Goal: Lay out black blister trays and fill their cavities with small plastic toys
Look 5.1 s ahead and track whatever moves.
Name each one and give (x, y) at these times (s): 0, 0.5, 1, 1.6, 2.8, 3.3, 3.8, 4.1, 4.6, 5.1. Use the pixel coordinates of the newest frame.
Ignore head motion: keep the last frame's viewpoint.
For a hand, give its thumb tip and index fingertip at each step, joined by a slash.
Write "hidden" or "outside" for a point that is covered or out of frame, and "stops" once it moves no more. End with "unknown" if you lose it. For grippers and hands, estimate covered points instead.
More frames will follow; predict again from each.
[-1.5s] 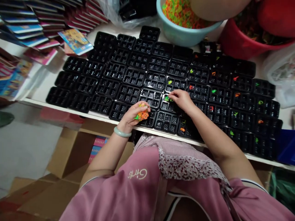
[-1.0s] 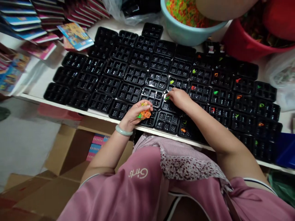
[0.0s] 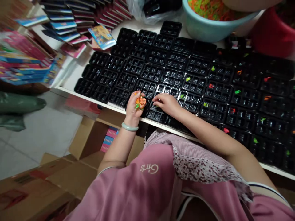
handful of orange and green toys: (140, 103) (144, 104) (153, 103) (146, 89) (154, 68) (157, 67) (147, 67) (145, 70) (146, 72) (146, 74)
orange plastic toy: (199, 127) (199, 127) (199, 129) hidden (158, 88) stops
green plastic toy: hidden hidden hidden hidden hidden hidden (179, 65) (178, 73) hidden hidden
left hand: (141, 92)/(139, 93) (145, 95)/(146, 94) (154, 93)/(151, 93) (146, 78)/(144, 79) (157, 58)/(155, 60) (160, 57)/(157, 59) (152, 59)/(151, 59) (151, 62)/(150, 61) (151, 64)/(151, 64) (147, 64)/(151, 67)
right hand: (154, 104)/(152, 104) (206, 118)/(205, 119) (198, 127)/(198, 129) (150, 86)/(148, 83) (158, 66)/(158, 65) (161, 63)/(160, 63) (180, 63)/(178, 63) (179, 71)/(177, 72) (161, 79)/(163, 80) (162, 80)/(162, 79)

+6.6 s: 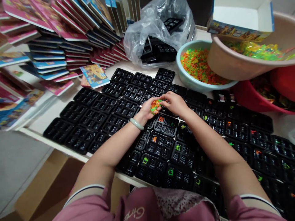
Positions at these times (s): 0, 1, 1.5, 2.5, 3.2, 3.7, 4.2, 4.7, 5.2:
handful of orange and green toys: (155, 106) (163, 100) (156, 97) (152, 88) (144, 79) (148, 77) (142, 98) (138, 100) (136, 100)
green V-shaped toy: hidden hidden hidden (158, 79) (162, 69) (162, 72) (161, 75) stops
green triangular toy: hidden hidden hidden hidden (149, 77) (155, 86) stops
left hand: (159, 98)/(161, 100) (168, 91)/(165, 93) (160, 86)/(159, 89) (160, 80)/(157, 82) (150, 76)/(147, 76) (152, 83)/(152, 80) (152, 94)/(151, 90) (147, 91)/(145, 94) (144, 93)/(142, 94)
right hand: (162, 101)/(159, 99) (165, 97)/(166, 93) (171, 87)/(169, 85) (157, 78)/(160, 80) (162, 72)/(162, 70) (159, 73)/(158, 72) (147, 91)/(149, 91) (146, 93)/(148, 92) (147, 95)/(146, 93)

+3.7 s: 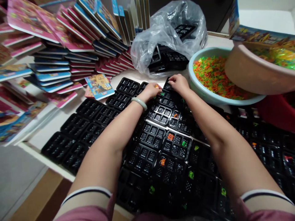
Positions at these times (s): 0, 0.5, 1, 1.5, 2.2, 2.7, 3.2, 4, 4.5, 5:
handful of orange and green toys: (157, 88) (151, 112) (146, 114) (144, 113) (137, 133) (125, 159) (123, 177) (107, 176) (113, 160) hidden
lime ring-shaped toy: hidden hidden hidden hidden hidden (142, 139) (150, 133) stops
orange ring-shaped toy: hidden hidden hidden hidden hidden hidden (131, 160) (128, 174) (127, 183) (127, 183)
left hand: (161, 93)/(162, 91) (162, 109)/(161, 103) (157, 105)/(154, 107) (153, 105)/(150, 107) (145, 120)/(147, 125) (133, 148)/(134, 148) (127, 156)/(129, 163) (101, 162)/(107, 167) (112, 149)/(109, 151) (114, 144)/(114, 142)
right hand: (169, 82)/(168, 81) (157, 104)/(159, 104) (155, 106)/(158, 104) (155, 107)/(155, 105) (149, 117)/(146, 116) (136, 150)/(138, 145) (128, 167)/(129, 164) (110, 185)/(105, 180) (113, 147)/(116, 142) (119, 142)/(116, 139)

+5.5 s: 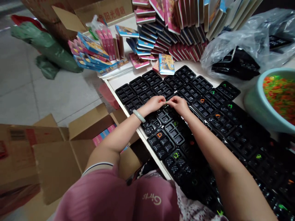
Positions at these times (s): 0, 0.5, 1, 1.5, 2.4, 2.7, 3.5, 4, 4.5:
handful of orange and green toys: hidden hidden (159, 109) (139, 114) (137, 117) (123, 104) hidden hidden (135, 93)
green plastic toy: hidden hidden hidden hidden (144, 110) (136, 101) stops
bright green plastic toy: hidden hidden hidden hidden hidden (125, 101) (125, 91) (125, 87) (125, 87)
small green toy: hidden hidden hidden hidden hidden hidden (142, 93) (149, 90) (149, 90)
left hand: (165, 103)/(165, 105) (163, 104)/(164, 105) (164, 93)/(166, 104) (145, 109)/(146, 106) (142, 112)/(142, 110) (125, 96)/(126, 100) (125, 89)/(124, 90) (125, 85)/(124, 87) (139, 83)/(141, 87)
right hand: (165, 101)/(169, 104) (181, 96)/(179, 96) (161, 106)/(161, 104) (153, 117)/(151, 117) (143, 110)/(142, 108) (136, 104)/(135, 101) (143, 92)/(142, 92) (148, 90)/(147, 91) (138, 91)/(138, 91)

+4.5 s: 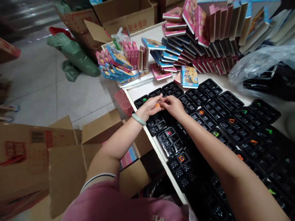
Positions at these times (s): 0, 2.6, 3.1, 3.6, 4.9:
small bunch of colorful toys: hidden hidden outside outside (206, 99)
left hand: (163, 95)/(165, 100) (191, 91)/(193, 88) (278, 109)/(281, 109) outside (213, 89)/(212, 95)

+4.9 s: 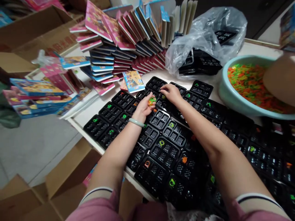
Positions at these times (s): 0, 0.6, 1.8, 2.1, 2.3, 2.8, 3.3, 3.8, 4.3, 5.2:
small bunch of colorful toys: (152, 102) (156, 97) (142, 92) (137, 93) (141, 95) (137, 94) (131, 94) (152, 120) (208, 163) (229, 135)
green plastic toy: hidden hidden hidden hidden (143, 92) (146, 86) (145, 89) (145, 87) (145, 87) hidden
left hand: (153, 91)/(154, 96) (159, 87)/(159, 93) (141, 83)/(142, 86) (140, 83)/(138, 87) (143, 85)/(142, 89) (143, 88)/(141, 89) (134, 87)/(132, 87) (164, 114)/(160, 120) (227, 164)/(213, 160) (240, 131)/(237, 130)
right hand: (159, 93)/(158, 92) (169, 86)/(169, 85) (155, 78)/(155, 78) (145, 84)/(144, 83) (143, 90)/(144, 89) (146, 88)/(146, 87) (146, 90)/(146, 90) (160, 113)/(155, 109) (209, 153)/(209, 154) (233, 131)/(233, 125)

